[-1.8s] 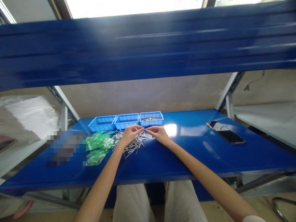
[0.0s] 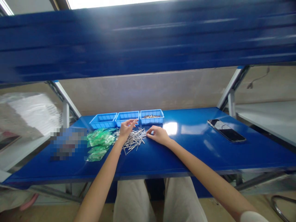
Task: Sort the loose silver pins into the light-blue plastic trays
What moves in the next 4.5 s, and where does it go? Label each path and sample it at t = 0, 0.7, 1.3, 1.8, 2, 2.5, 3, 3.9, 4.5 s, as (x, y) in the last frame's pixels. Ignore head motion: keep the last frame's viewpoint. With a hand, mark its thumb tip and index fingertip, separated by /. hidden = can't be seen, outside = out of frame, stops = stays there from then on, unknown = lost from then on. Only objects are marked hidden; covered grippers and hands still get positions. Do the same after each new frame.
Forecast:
silver pin: (146, 134) (146, 126) (147, 127) (146, 127) (144, 126) (132, 117) hidden hidden hidden
left hand: (137, 120)/(138, 121) (145, 128)/(144, 128) (147, 131)/(145, 131) (144, 127)/(144, 129) (143, 126)/(143, 126) (131, 116)/(132, 115) (135, 118)/(130, 111) (144, 128)/(144, 129) (145, 129)/(143, 130)
right hand: (147, 134)/(147, 134) (148, 126)/(148, 127) (149, 126)/(149, 127) (148, 126)/(149, 128) (147, 128)/(147, 129) (143, 145)/(142, 137) (145, 141)/(142, 133) (147, 135)/(146, 134) (147, 132)/(147, 131)

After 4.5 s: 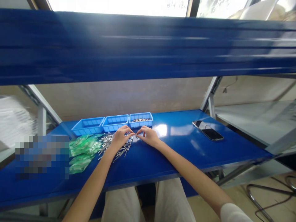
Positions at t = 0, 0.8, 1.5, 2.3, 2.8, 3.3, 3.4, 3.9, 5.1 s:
silver pin: (136, 134) (135, 134) (130, 128) (119, 122) hidden hidden hidden hidden hidden
silver pin: hidden hidden hidden hidden hidden (138, 137) (138, 137) (138, 134) (137, 131)
left hand: (135, 134)/(133, 134) (134, 134)/(133, 134) (129, 126)/(128, 128) (119, 121)/(118, 121) (117, 122)/(118, 121) (121, 123)/(123, 123) (123, 124)/(125, 123) (138, 135)/(138, 132) (136, 133)/(136, 132)

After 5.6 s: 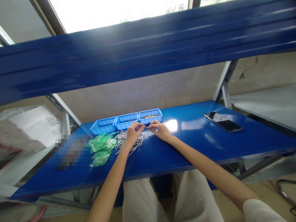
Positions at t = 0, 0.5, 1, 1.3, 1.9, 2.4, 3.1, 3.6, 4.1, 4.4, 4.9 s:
silver pin: (146, 128) (147, 127) (147, 124) (137, 120) (130, 120) hidden hidden hidden hidden hidden hidden
silver pin: hidden hidden hidden hidden hidden hidden (147, 133) (146, 126) (147, 128) (145, 127) (132, 119)
left hand: (145, 126)/(144, 127) (147, 129)/(146, 130) (145, 126)/(145, 127) (137, 121)/(137, 121) (129, 121)/(129, 119) (131, 122)/(131, 119) (141, 124)/(141, 121) (145, 127)/(145, 127) (148, 131)/(147, 131) (144, 126)/(143, 127) (131, 119)/(131, 118)
right hand: (149, 130)/(147, 129) (150, 126)/(149, 126) (150, 125)/(149, 125) (150, 134)/(148, 133) (149, 135)/(146, 134) (146, 141)/(142, 135) (148, 133)/(148, 133) (147, 128)/(147, 127) (148, 126)/(148, 126) (147, 129)/(148, 129) (143, 148)/(138, 140)

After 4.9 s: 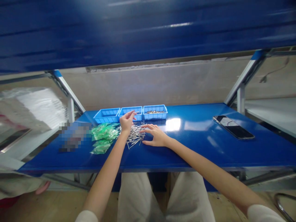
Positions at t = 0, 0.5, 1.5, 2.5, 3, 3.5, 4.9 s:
pile of loose silver pins: (134, 134) (134, 134) (134, 134) (134, 132) (131, 130) (137, 127) (136, 129)
left hand: (135, 112)/(135, 111) (138, 113)/(137, 110) (148, 127)/(149, 127) (148, 138)/(149, 127) (151, 126)/(151, 126) (148, 129)/(148, 120) (149, 123)/(148, 123)
right hand: (143, 143)/(139, 133) (144, 136)/(143, 134) (150, 126)/(151, 122) (146, 132)/(147, 124) (148, 132)/(148, 125) (151, 135)/(151, 123) (151, 124)/(150, 122)

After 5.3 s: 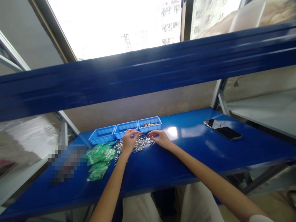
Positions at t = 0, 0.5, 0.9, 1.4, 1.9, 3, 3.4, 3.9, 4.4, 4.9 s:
silver pin: (141, 133) (131, 128) hidden hidden hidden hidden hidden hidden hidden hidden
silver pin: hidden hidden (151, 142) (148, 138) (147, 135) (147, 137) (146, 135) (133, 127) hidden hidden
left hand: (140, 133)/(140, 133) (130, 130)/(129, 127) (136, 131)/(136, 127) (148, 140)/(148, 140) (146, 137)/(145, 138) (147, 139)/(147, 139) (144, 136)/(144, 137) (132, 130)/(132, 127) (127, 127)/(120, 121) (133, 142)/(113, 134)
right hand: (149, 137)/(148, 136) (152, 144)/(152, 143) (152, 143)/(152, 143) (149, 137)/(148, 137) (148, 137)/(149, 137) (148, 137)/(148, 137) (148, 137)/(148, 135) (150, 142)/(149, 139) (151, 141)/(149, 140) (170, 118)/(170, 115)

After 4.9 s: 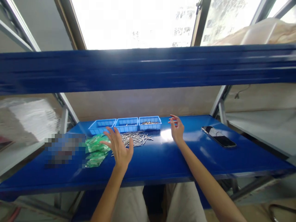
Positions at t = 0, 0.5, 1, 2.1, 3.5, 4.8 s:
left hand: (132, 137)/(114, 125) (156, 188)/(152, 151) (158, 169)/(149, 151) (144, 152)/(148, 152) (146, 125)/(146, 129) (149, 131)/(147, 132)
right hand: (170, 119)/(170, 116) (164, 152)/(164, 138) (160, 160)/(160, 143) (150, 139)/(150, 132) (145, 127)/(145, 125) (147, 126)/(146, 126)

